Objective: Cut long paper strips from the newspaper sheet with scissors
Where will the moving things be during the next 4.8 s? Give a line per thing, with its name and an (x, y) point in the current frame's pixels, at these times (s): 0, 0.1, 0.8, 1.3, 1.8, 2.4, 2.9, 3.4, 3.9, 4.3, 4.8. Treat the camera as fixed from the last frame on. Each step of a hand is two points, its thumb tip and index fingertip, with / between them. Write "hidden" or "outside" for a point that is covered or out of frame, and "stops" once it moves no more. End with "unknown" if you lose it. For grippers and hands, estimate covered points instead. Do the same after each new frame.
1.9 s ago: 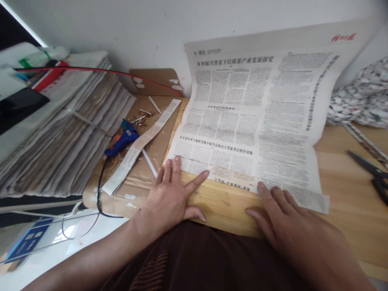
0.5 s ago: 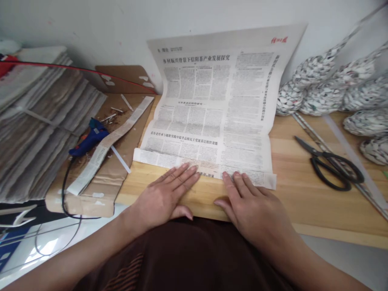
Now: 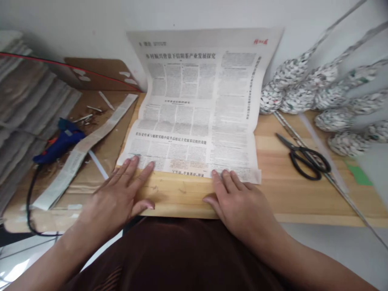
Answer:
left hand: (155, 203)/(153, 165) (161, 204)/(162, 167) (187, 209)/(191, 172) (186, 208)/(191, 172) (186, 202)/(192, 171) (184, 201)/(192, 171) (170, 177)/(176, 160) (159, 170)/(162, 171) (155, 172)/(161, 174) (157, 168)/(160, 174) (160, 169)/(164, 165)
right hand: (209, 194)/(214, 172) (207, 196)/(212, 172) (213, 194)/(209, 178) (236, 176)/(239, 164) (237, 173)/(242, 177) (246, 181)/(242, 189) (246, 182)/(241, 188) (246, 181)/(240, 186) (245, 181)/(242, 187) (240, 183)/(241, 183) (238, 174)/(245, 183)

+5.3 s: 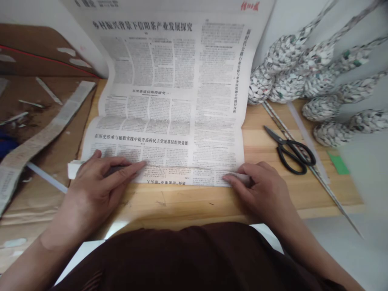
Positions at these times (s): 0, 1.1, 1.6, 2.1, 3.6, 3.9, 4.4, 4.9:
printed newspaper sheet: (171, 97) (172, 98) (173, 99) (173, 99) (179, 100) stops
left hand: (128, 174)/(142, 166) (122, 173)/(141, 164) (121, 168)/(125, 154) (120, 167)/(122, 164) (115, 165)/(114, 158) (117, 167)/(108, 153) (111, 164)/(93, 145) (106, 178)/(103, 166)
right hand: (227, 176)/(239, 182) (233, 174)/(240, 180) (232, 173)/(239, 178) (233, 174)/(238, 179) (232, 174)/(239, 177) (232, 175)/(238, 178) (234, 176)/(239, 170) (242, 175)/(242, 169)

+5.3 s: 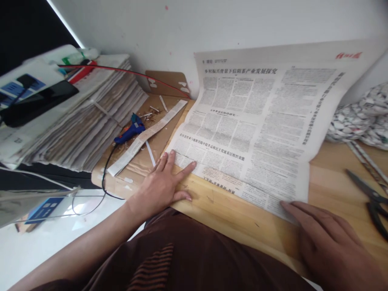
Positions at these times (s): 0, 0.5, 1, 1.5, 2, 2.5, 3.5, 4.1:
printed newspaper sheet: (249, 127) (249, 127) (249, 130) (247, 129) (246, 128) (250, 131) (241, 131) (246, 134)
left hand: (191, 197)/(194, 163) (199, 199)/(194, 162) (254, 259)/(264, 206) (197, 225)/(210, 182) (177, 193)/(181, 160) (183, 197)/(178, 159) (228, 218)/(240, 207) (205, 165)/(213, 164)
right hand: (305, 228)/(284, 205) (292, 239)/(288, 211) (271, 244)/(274, 208) (268, 241)/(270, 207) (269, 241)/(275, 207) (267, 237)/(275, 207) (286, 227)/(279, 212) (296, 231)/(287, 219)

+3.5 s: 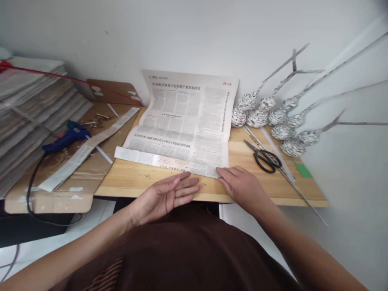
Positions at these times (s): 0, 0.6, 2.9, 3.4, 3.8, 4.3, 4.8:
printed newspaper sheet: (183, 124) (185, 123) (167, 128) (168, 129) stops
black scissors: (261, 155) (261, 155) (260, 154) (231, 210) (224, 205) (224, 205) (221, 205)
left hand: (181, 179)/(192, 174) (161, 152)/(168, 151) (170, 161)/(178, 159) (173, 163)/(179, 161) stops
right hand: (221, 178)/(217, 172) (223, 175)/(219, 171) (259, 164)/(260, 155) (219, 210)/(229, 218) (208, 208)/(223, 212) (208, 208)/(223, 210) (205, 210)/(221, 210)

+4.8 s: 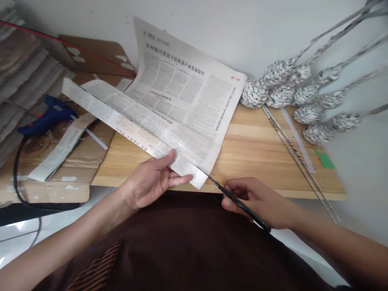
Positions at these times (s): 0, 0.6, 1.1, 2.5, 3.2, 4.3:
printed newspaper sheet: (173, 109) (174, 110) (173, 108) (171, 109) (169, 111) (167, 115)
black scissors: (229, 195) (229, 195) (226, 192) (215, 183) (211, 182) (208, 183)
left hand: (176, 153)/(186, 151) (176, 152)/(186, 151) (176, 152)/(186, 151) (177, 154)/(188, 155) (178, 154)/(191, 158) (165, 152)/(175, 151)
right hand: (217, 207)/(235, 206) (218, 207)/(231, 206) (212, 206)/(228, 202) (200, 197)/(219, 195) (196, 195)/(209, 192) (196, 198)/(215, 196)

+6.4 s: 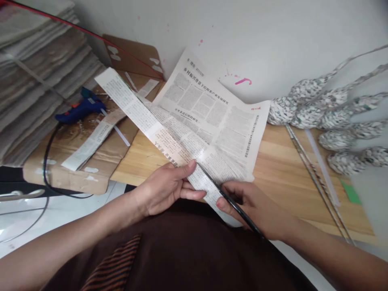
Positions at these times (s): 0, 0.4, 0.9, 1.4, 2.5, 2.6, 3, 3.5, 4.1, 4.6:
printed newspaper sheet: (198, 128) (201, 129) (205, 132) (206, 132) (212, 136) (213, 137) (214, 138) (217, 140) (220, 141) (221, 141)
black scissors: (226, 196) (231, 195) (237, 198) (236, 198) (239, 200) (239, 200) (236, 199) (234, 198) (234, 198) (230, 196)
left hand: (197, 164)/(207, 171) (192, 157)/(200, 158) (191, 157)/(198, 156) (191, 157)/(199, 156) (188, 155)/(194, 151) (189, 156)/(195, 151) (191, 159)/(197, 153) (193, 160)/(201, 157) (186, 153)/(194, 150) (183, 153)/(189, 146)
right hand: (210, 206)/(231, 210) (218, 206)/(240, 208) (221, 210)/(243, 207) (223, 211)/(246, 205) (224, 211)/(246, 206) (223, 211)/(243, 205) (219, 209)/(243, 204) (217, 209)/(236, 205) (218, 207)/(241, 202) (214, 206)/(235, 203)

